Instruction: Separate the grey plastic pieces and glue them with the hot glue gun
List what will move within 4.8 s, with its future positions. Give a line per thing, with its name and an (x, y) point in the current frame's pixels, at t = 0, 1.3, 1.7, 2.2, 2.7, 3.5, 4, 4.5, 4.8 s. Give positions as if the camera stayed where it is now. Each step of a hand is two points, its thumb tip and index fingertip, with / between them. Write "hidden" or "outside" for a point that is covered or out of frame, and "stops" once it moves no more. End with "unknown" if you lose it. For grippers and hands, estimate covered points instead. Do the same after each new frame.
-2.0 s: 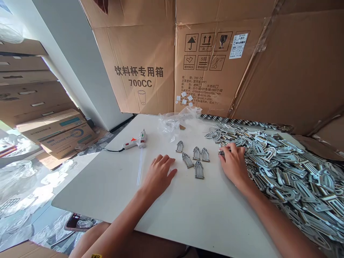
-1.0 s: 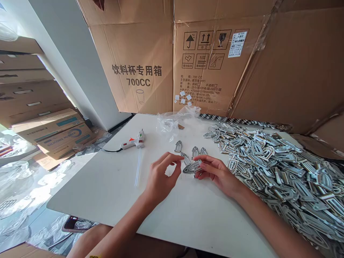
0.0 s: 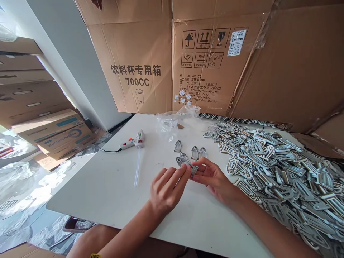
grey arched plastic piece: (187, 166) (213, 203) (209, 181) (205, 179) stops
grey arched plastic piece: hidden hidden (222, 159) (225, 160) (225, 154) (209, 160) (197, 173) (194, 174) (192, 172)
left hand: (185, 173)/(191, 172) (213, 212)/(211, 211) (209, 207)/(213, 187) (178, 179)/(181, 171) (181, 181)/(184, 178) (223, 240)/(226, 245) (190, 176)/(191, 175) (192, 180)/(193, 182) (189, 178)/(192, 182)
right hand: (194, 178)/(195, 167) (209, 154)/(213, 156) (218, 160)/(221, 156) (223, 160)/(221, 157) (221, 154)/(218, 150) (210, 153)/(207, 149) (195, 167)/(193, 162) (193, 172)/(192, 167) (194, 173)/(194, 170)

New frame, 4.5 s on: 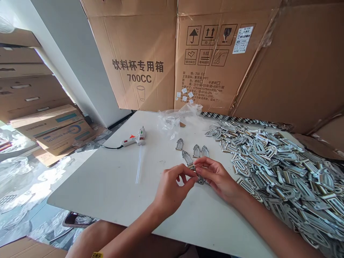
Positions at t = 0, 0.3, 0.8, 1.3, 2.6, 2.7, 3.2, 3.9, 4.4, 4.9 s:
grey arched plastic piece: (196, 172) (194, 169) (193, 170) (194, 164) (208, 155) stops
grey arched plastic piece: hidden hidden hidden hidden hidden hidden hidden (222, 142) (201, 152) (198, 162)
grey arched plastic piece: hidden hidden hidden hidden hidden hidden hidden (222, 142) (200, 152) (189, 189)
left hand: (194, 178)/(195, 179) (192, 175)/(195, 179) (194, 174)/(194, 170) (192, 171)/(187, 168) (164, 172)/(172, 172) (164, 171)/(173, 171) (163, 168)/(171, 167) (184, 166)/(183, 169) (190, 166)/(184, 168) (192, 165)/(185, 167)
right hand: (196, 169)/(194, 165) (197, 171)/(196, 168) (198, 175)/(199, 171) (199, 166)/(200, 165) (230, 152)/(227, 144) (230, 152)/(228, 143) (235, 151)/(232, 149) (230, 141)/(230, 139) (207, 158)/(203, 149) (201, 162)/(197, 160)

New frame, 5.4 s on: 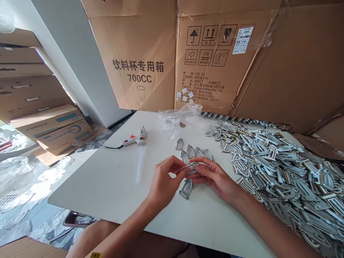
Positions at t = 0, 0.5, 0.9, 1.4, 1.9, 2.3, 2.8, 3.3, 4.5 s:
grey arched plastic piece: (192, 168) (192, 165) (188, 165) (187, 164) (187, 163) (191, 165) (209, 150) (213, 151) (213, 152)
grey arched plastic piece: (187, 188) (187, 188) (187, 188) (187, 188) (187, 188) (187, 188) (187, 188) (187, 188) (196, 165)
left hand: (189, 168)/(185, 171) (181, 161)/(178, 165) (186, 172)/(189, 178) (186, 173)/(191, 181) (190, 173)/(192, 179) (192, 173)/(194, 177) (190, 165)/(187, 173) (186, 159)/(181, 169) (183, 161)/(177, 167)
right hand: (196, 167)/(189, 161) (196, 170)/(198, 167) (194, 178)/(199, 172) (194, 178)/(199, 173) (194, 178)/(198, 173) (196, 171)/(200, 169) (211, 153)/(215, 152) (215, 153)/(217, 153) (195, 166)/(195, 161)

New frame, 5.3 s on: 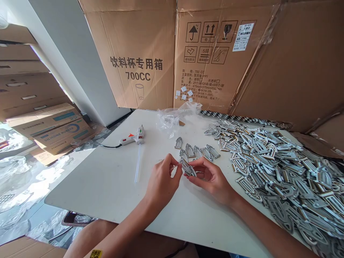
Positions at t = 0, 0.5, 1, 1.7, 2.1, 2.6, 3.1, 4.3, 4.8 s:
grey arched plastic piece: (188, 168) (189, 167) (196, 162) (197, 169) (198, 169) (197, 168) (195, 165) (190, 166) (188, 165)
left hand: (180, 165)/(175, 171) (179, 166)/(175, 171) (185, 162)/(186, 166) (198, 176)/(190, 172) (196, 171)/(193, 170) (187, 159)/(189, 165) (180, 159)/(180, 166) (181, 164)/(180, 166) (184, 171)/(188, 177)
right hand: (189, 178)/(188, 167) (190, 176)/(189, 166) (198, 165)/(199, 158) (195, 169)/(193, 172) (196, 168)/(196, 172) (199, 164)/(198, 168) (196, 166)/(195, 171) (195, 169)/(191, 163) (193, 170)/(192, 157)

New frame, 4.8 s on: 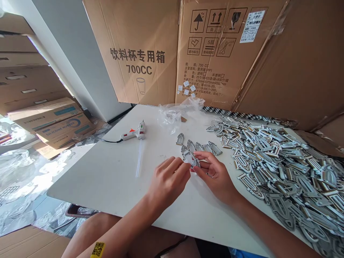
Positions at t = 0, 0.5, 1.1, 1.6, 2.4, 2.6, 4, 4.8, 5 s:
grey arched plastic piece: (192, 161) (190, 161) (191, 161) (195, 159) (220, 147) (213, 148) (204, 155) stops
left hand: (185, 167)/(189, 172) (185, 167)/(189, 173) (182, 168)/(193, 163) (183, 169)/(197, 163) (182, 167)/(185, 171) (182, 167)/(185, 170) (192, 173)/(198, 172) (193, 174)/(201, 171) (196, 176)/(200, 165)
right hand: (195, 166)/(194, 153) (193, 169)/(190, 157) (195, 167)/(193, 155) (199, 162)/(197, 154) (222, 149)/(220, 144) (216, 150)/(215, 146) (200, 161)/(193, 156) (199, 163)/(194, 156) (203, 156)/(200, 151)

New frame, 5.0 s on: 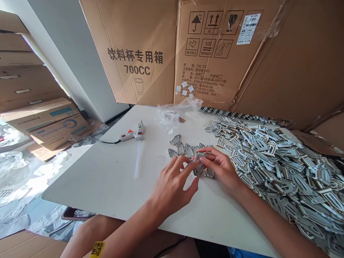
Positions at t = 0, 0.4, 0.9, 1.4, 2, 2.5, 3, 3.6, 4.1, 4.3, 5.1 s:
grey arched plastic piece: (199, 159) (226, 149) (218, 152) (215, 158) (215, 158) hidden hidden hidden hidden hidden hidden
grey arched plastic piece: hidden hidden hidden hidden (229, 139) (210, 150) (208, 153) (206, 154) (199, 166) (195, 165) (198, 168)
left hand: (195, 176)/(199, 166) (163, 162)/(165, 164) (162, 176)/(165, 172) (164, 181)/(169, 180) (168, 182)/(173, 184) (169, 179)/(174, 183) (230, 248)/(220, 246) (234, 252)/(224, 252) (189, 180)/(200, 174) (191, 180)/(199, 175) (193, 176)/(205, 176)
right hand: (202, 156)/(198, 151) (228, 148)/(223, 144) (215, 151)/(213, 148) (227, 150)/(225, 145) (227, 140)/(225, 134) (215, 150)/(211, 141) (212, 152)/(208, 143) (211, 150)/(207, 144) (202, 155)/(195, 153) (201, 158)/(194, 155) (199, 158)/(191, 156)

